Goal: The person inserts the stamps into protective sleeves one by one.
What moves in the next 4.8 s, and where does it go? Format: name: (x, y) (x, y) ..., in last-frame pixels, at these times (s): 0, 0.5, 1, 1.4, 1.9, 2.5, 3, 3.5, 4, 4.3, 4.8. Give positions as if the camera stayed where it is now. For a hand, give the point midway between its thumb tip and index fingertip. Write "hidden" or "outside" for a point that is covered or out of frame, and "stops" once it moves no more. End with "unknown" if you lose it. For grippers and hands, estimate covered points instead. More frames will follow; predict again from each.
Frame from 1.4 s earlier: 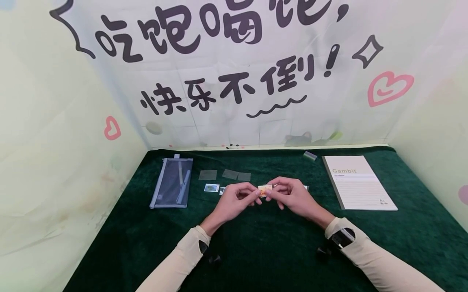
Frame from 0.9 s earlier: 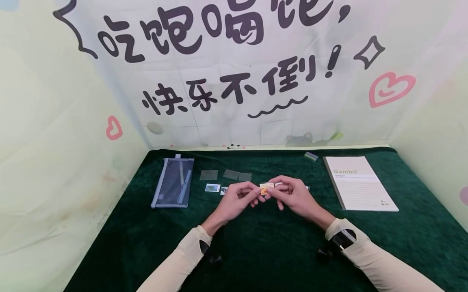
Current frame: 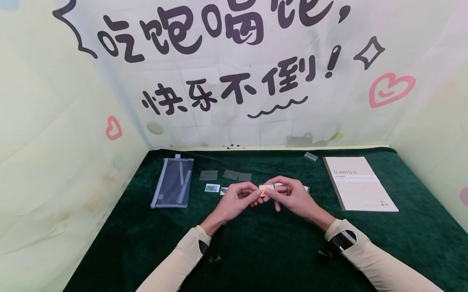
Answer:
white stamp with red picture: hidden (248, 193) (248, 193) (246, 192) (248, 188) (248, 189) (249, 188) (253, 189) (253, 186) (256, 187) (257, 191)
clear plastic sleeve: (245, 177) (245, 177) (245, 177) (245, 177) (245, 177) (244, 176) (248, 173) (262, 187) (265, 193) stops
left hand: (262, 194) (251, 187) (249, 191) (247, 189) (247, 187) (247, 188) (247, 187) (251, 189) (252, 187) (254, 188) (255, 191)
right hand: (268, 189) (271, 181) (262, 180) (264, 183) (257, 180) (247, 176) (254, 173) (269, 185) (270, 190) stops

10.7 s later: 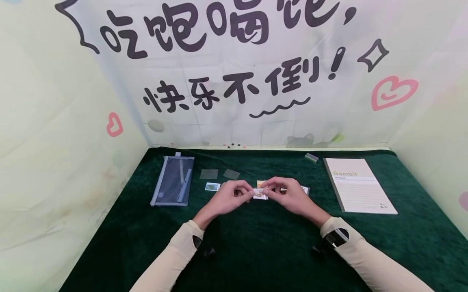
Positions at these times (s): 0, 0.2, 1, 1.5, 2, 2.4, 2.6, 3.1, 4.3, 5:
white stamp with red picture: (260, 194) (256, 188) (246, 185) stops
dark blue-green stamp: hidden hidden (227, 190) (228, 188) (229, 189) (230, 189) (234, 190) (248, 192) (253, 192) (256, 196)
clear plastic sleeve: (260, 194) (257, 188) (246, 185) stops
clear plastic sleeve: (231, 174) (231, 174) (231, 174) (231, 174) (232, 174) (234, 176) (239, 174) (262, 187) (268, 197) (269, 197)
left hand: (255, 194) (245, 190) (230, 190) (228, 188) (230, 188) (231, 188) (235, 189) (249, 193) (254, 192) (257, 198)
right hand: (264, 190) (260, 184) (248, 183) (245, 175) (236, 174) (237, 175) (244, 172) (266, 185) (272, 196) (271, 197)

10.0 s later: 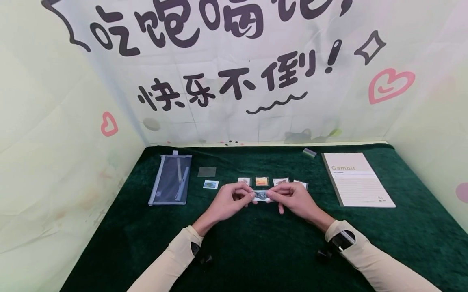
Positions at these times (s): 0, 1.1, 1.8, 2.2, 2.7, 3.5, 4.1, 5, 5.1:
dark blue-green stamp: (261, 195) (264, 197) (265, 198) (266, 199) (266, 199) (254, 194) (230, 180) (226, 181) (226, 181)
clear plastic sleeve: (265, 196) (266, 197) (266, 198) (267, 199) (267, 199) (254, 194) (231, 180) (227, 181) (226, 181)
left hand: (256, 196) (259, 199) (262, 201) (262, 201) (263, 202) (246, 196) (212, 184) (208, 179) (208, 178)
right hand: (269, 194) (268, 195) (268, 196) (268, 197) (268, 198) (258, 193) (233, 178) (228, 180) (228, 180)

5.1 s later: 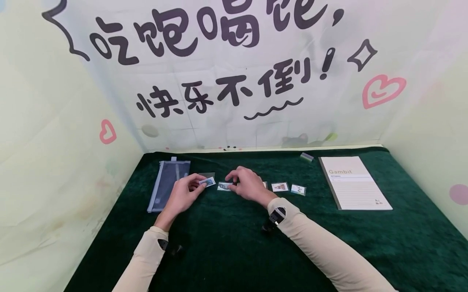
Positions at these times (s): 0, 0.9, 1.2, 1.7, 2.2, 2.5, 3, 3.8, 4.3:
light blue stamp: (208, 182) (204, 180) (204, 180) (217, 184) (249, 189) (250, 187) (252, 187) (253, 190) (254, 193)
clear plastic sleeve: (206, 175) (205, 175) (207, 175) (235, 176) (265, 197) (267, 198) stops
left hand: (207, 183) (203, 179) (203, 179) (218, 183) (248, 187) (248, 185) (250, 187) (250, 189) (251, 192)
right hand: (227, 184) (210, 176) (211, 176) (240, 179) (269, 194) stops

